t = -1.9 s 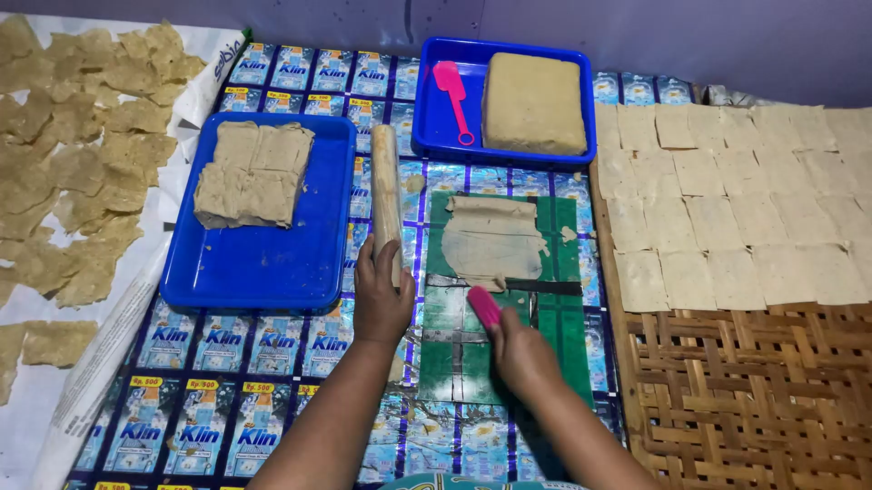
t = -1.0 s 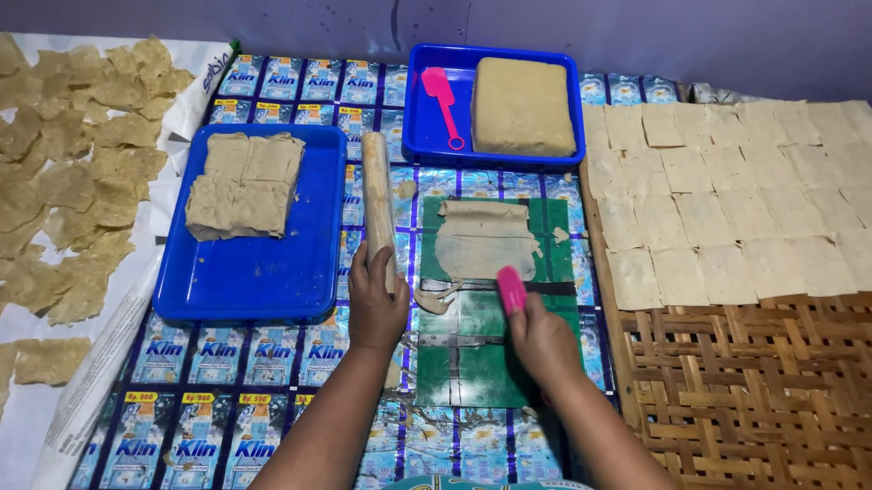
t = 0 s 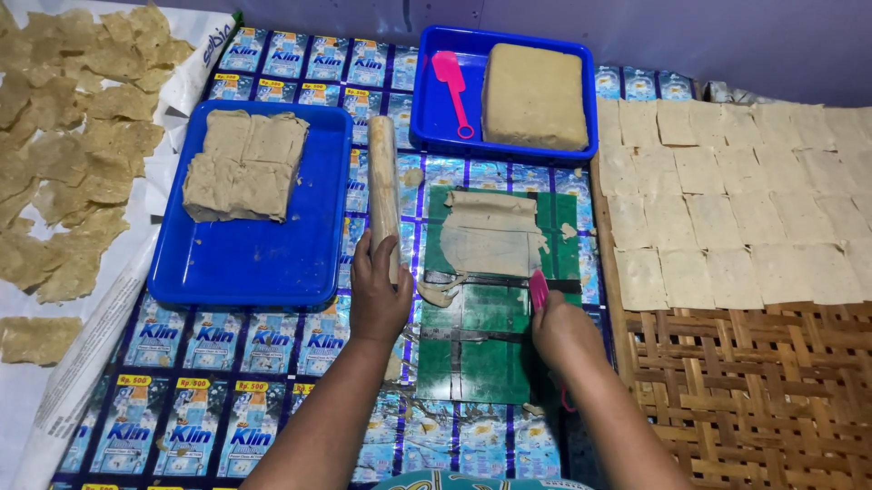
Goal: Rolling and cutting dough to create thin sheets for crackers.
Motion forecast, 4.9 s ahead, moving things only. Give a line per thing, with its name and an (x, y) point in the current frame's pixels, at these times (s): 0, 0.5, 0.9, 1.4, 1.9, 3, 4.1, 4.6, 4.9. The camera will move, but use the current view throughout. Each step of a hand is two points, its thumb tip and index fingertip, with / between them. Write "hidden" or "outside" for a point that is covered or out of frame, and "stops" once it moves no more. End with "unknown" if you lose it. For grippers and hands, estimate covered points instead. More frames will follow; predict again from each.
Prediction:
pink plastic spatula: (540, 299) (482, 245) (480, 265) (520, 280) (565, 271) (550, 275) (503, 263) (521, 283) (507, 291)
thin rectangular dough sheet: (496, 250) (496, 250) (496, 250) (496, 250) (496, 250) (496, 250) (488, 250) (466, 254) (470, 260)
left hand: (402, 265)/(395, 238) (403, 267)/(394, 239) (403, 266)/(395, 239) (403, 267)/(395, 240) (404, 269)/(396, 242) (408, 270)/(399, 243) (452, 217)/(480, 238) (460, 244)/(455, 247) (468, 259)/(469, 250)
right hand: (540, 312)/(550, 315) (483, 250)/(491, 255) (482, 274)/(490, 277) (539, 309)/(524, 281) (574, 284)/(557, 278) (548, 283)/(549, 295) (504, 280)/(511, 284) (518, 310)/(533, 304) (522, 275)/(514, 276)

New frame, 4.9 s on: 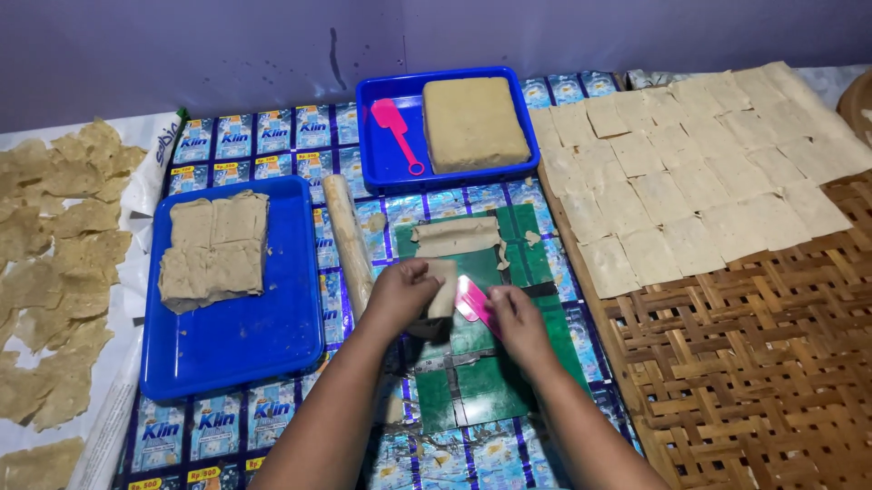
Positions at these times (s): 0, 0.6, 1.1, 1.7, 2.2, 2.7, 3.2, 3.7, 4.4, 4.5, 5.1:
pink plastic spatula: (482, 310) (497, 319) (497, 319) (497, 319) (497, 319) (497, 319) (497, 319) (497, 319) (506, 294) (515, 294) (459, 273)
thin rectangular dough sheet: (441, 289) (570, 364) (838, 259) (844, 193) (841, 204) (814, 214) stops
left hand: (439, 288)/(439, 279) (548, 348)/(557, 339) (595, 375)/(597, 351) (583, 380)/(577, 360) (584, 381)/(577, 360) (565, 354)/(576, 329) (444, 264)/(470, 245) (407, 301)/(433, 282) (437, 336)/(426, 318) (426, 323)/(423, 315) (423, 249)/(431, 235)
right hand: (492, 292)/(486, 294) (623, 346)/(599, 341) outside outside outside (800, 226)/(801, 205) (494, 385)/(491, 370) (459, 424)/(450, 408) (525, 318)/(528, 308) (529, 306)/(536, 307) (480, 281)/(479, 300)

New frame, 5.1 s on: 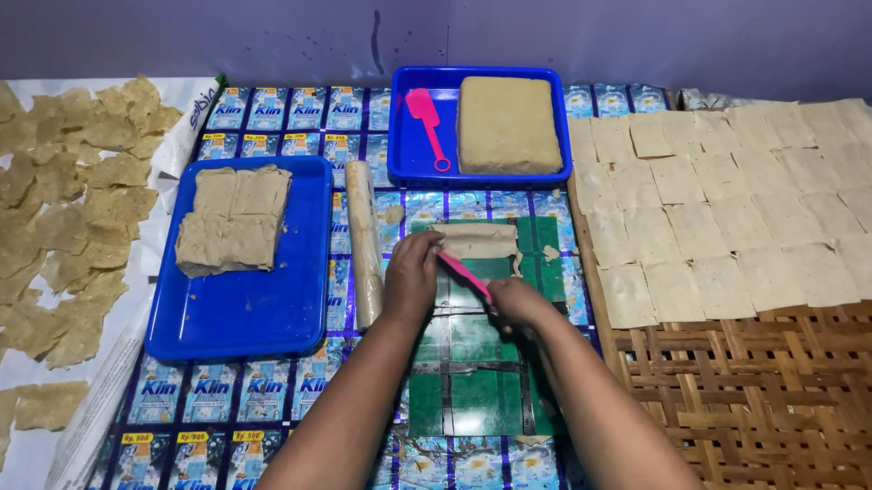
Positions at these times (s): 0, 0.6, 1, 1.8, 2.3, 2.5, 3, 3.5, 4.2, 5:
pink plastic spatula: (470, 278) (522, 254) (512, 249) (467, 255) (462, 265) (508, 270) (542, 240) (562, 245) stops
left hand: (434, 251)/(444, 239) (448, 250)/(444, 217) (445, 270)/(441, 226) (437, 255)/(437, 231) (429, 254)/(427, 240) (458, 252)/(458, 239) (455, 260)/(464, 235) (433, 271)/(430, 238) (403, 274)/(404, 247) (429, 272)/(449, 223)
right hand: (490, 290)/(487, 309) (523, 282)/(530, 285) (518, 283)/(521, 273) (469, 288)/(477, 288) (466, 301)/(475, 301) (505, 309)/(511, 308) (567, 276)/(555, 261) (538, 263)/(519, 232) (499, 258)/(494, 253) (496, 249)/(500, 243)

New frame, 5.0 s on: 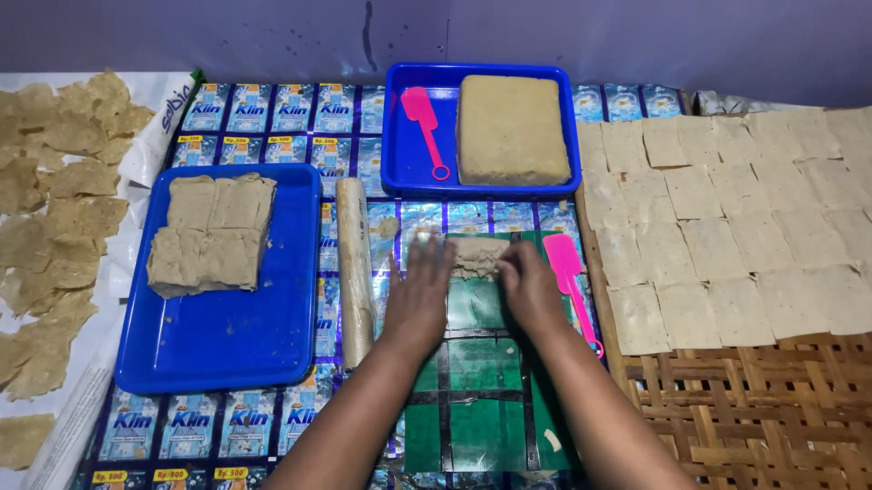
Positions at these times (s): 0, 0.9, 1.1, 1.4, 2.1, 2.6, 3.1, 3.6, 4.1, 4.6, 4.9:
wooden rolling pin: (354, 272) (459, 270) (464, 253) (475, 251) (477, 255) (477, 268) (470, 284) (473, 322) (469, 353) (473, 291) (474, 295)
left hand: (429, 292)/(451, 241) (416, 298)/(432, 254) (433, 279)/(433, 242) (438, 237)/(427, 245) (430, 239)/(425, 241) (424, 241)/(421, 197) (429, 264)/(422, 232) (435, 313)/(424, 279) (440, 351)/(423, 308) (440, 245)/(424, 216) (438, 260)/(428, 232)
right hand: (501, 267)/(505, 260) (492, 242)/(511, 241) (500, 225)/(514, 234) (521, 224)/(531, 238) (517, 232)/(525, 242) (498, 229)/(505, 191) (494, 259)/(513, 225) (498, 315)/(521, 272) (497, 357)/(525, 312) (499, 244)/(517, 210) (499, 263)/(506, 233)

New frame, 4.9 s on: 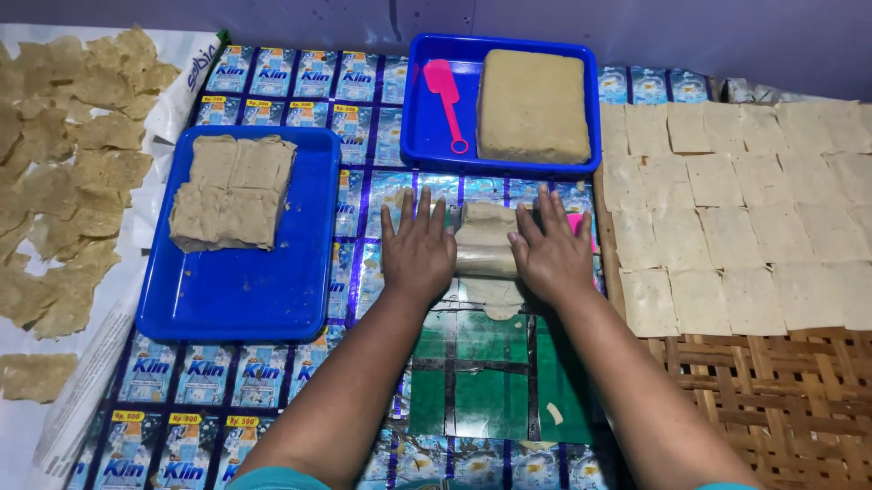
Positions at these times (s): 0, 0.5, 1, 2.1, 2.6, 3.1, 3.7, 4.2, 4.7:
pink plastic spatula: (583, 234) (583, 234) (575, 233) (516, 183) (504, 216) (532, 288) (604, 288) stops
wooden rolling pin: (485, 261) (481, 287) (485, 332) (481, 348) (482, 350) (478, 351) (472, 299) (473, 308) (476, 250)
left hand: (451, 230)/(442, 202) (443, 306)/(442, 266) (438, 334)/(445, 302) (457, 357)/(444, 317) (454, 357)/(443, 319) (453, 359)/(444, 317) (459, 316)/(443, 276) (436, 329)/(434, 291) (444, 207)/(431, 178)
right hand: (511, 236)/(520, 208) (511, 310)/(517, 264) (562, 245)/(591, 235) (495, 201)/(495, 200) (478, 234)/(468, 210) (489, 285)/(507, 281) (512, 290)/(517, 268) (495, 342)/(521, 292) (497, 208)/(521, 172)

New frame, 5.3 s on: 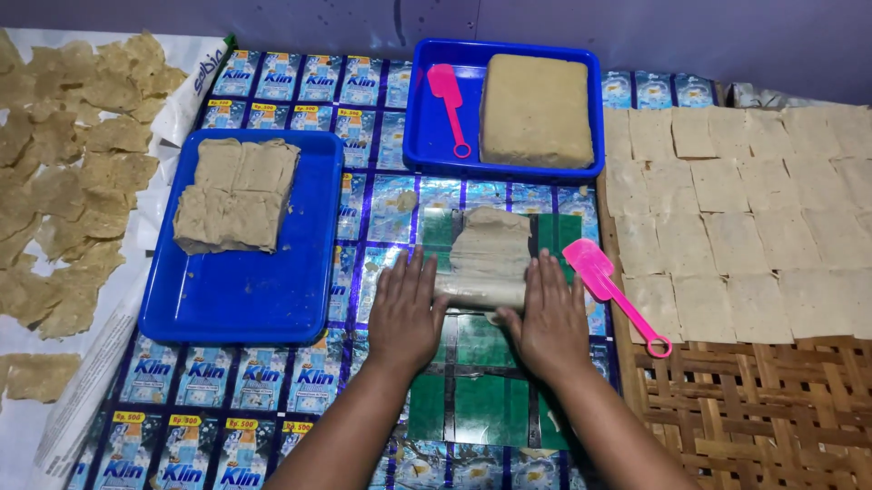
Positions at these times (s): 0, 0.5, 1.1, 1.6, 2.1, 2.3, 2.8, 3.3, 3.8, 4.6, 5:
pink plastic spatula: (614, 293) (614, 293) (614, 293) (597, 262) (619, 278) (608, 266) (576, 258) (515, 253) (594, 303) (548, 308) (501, 308)
wooden rolling pin: (480, 291) (485, 236) (477, 292) (454, 268) (377, 248) (372, 255) stops
left hand: (449, 297)/(433, 257) (454, 176)/(433, 141) (434, 303)/(433, 267) (433, 317)/(408, 287) (389, 308)/(395, 284) (396, 319)/(390, 282) (394, 324)/(389, 285) stops
right hand: (501, 308)/(534, 261) (510, 181)/(531, 145) (500, 318)/(531, 270) (586, 272)/(610, 247) (576, 271)/(577, 265) (569, 263)/(569, 256) (537, 257)/(534, 251) (473, 261)/(482, 251) (555, 297)/(555, 293) (510, 306)/(513, 304) (468, 299)/(466, 291)

